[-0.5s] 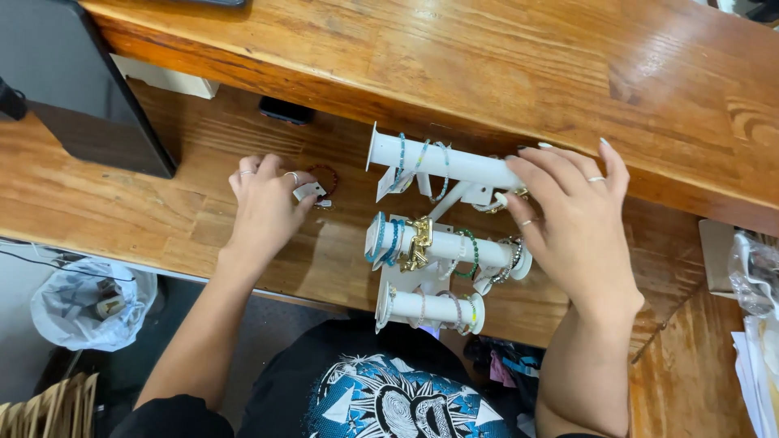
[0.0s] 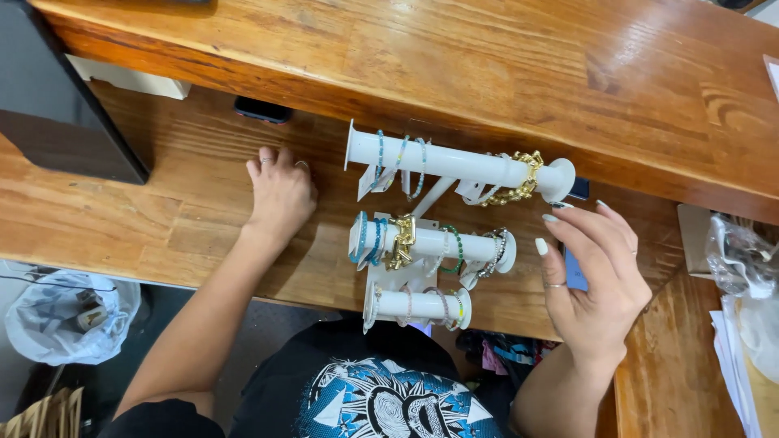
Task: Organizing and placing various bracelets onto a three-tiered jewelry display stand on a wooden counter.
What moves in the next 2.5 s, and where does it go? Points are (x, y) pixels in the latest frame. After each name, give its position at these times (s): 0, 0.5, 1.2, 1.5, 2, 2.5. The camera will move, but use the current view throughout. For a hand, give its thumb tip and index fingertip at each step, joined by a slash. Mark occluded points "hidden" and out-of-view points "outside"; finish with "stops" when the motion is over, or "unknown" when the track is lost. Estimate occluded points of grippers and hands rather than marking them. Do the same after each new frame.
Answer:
red beaded bracelet with tag: (298, 166) (292, 146) (334, 90) (370, 144) (359, 146) (359, 146)
left hand: (300, 184)/(295, 182) (262, 152)/(262, 143) (317, 98)/(307, 54) (356, 135)/(362, 112) (429, 222)/(437, 212) (462, 253)/(483, 239)
right hand: (548, 243)/(550, 227) (494, 269)/(510, 251) (467, 268)/(472, 239) (451, 271)/(451, 245) (516, 259)/(517, 263) (497, 254)/(493, 256)

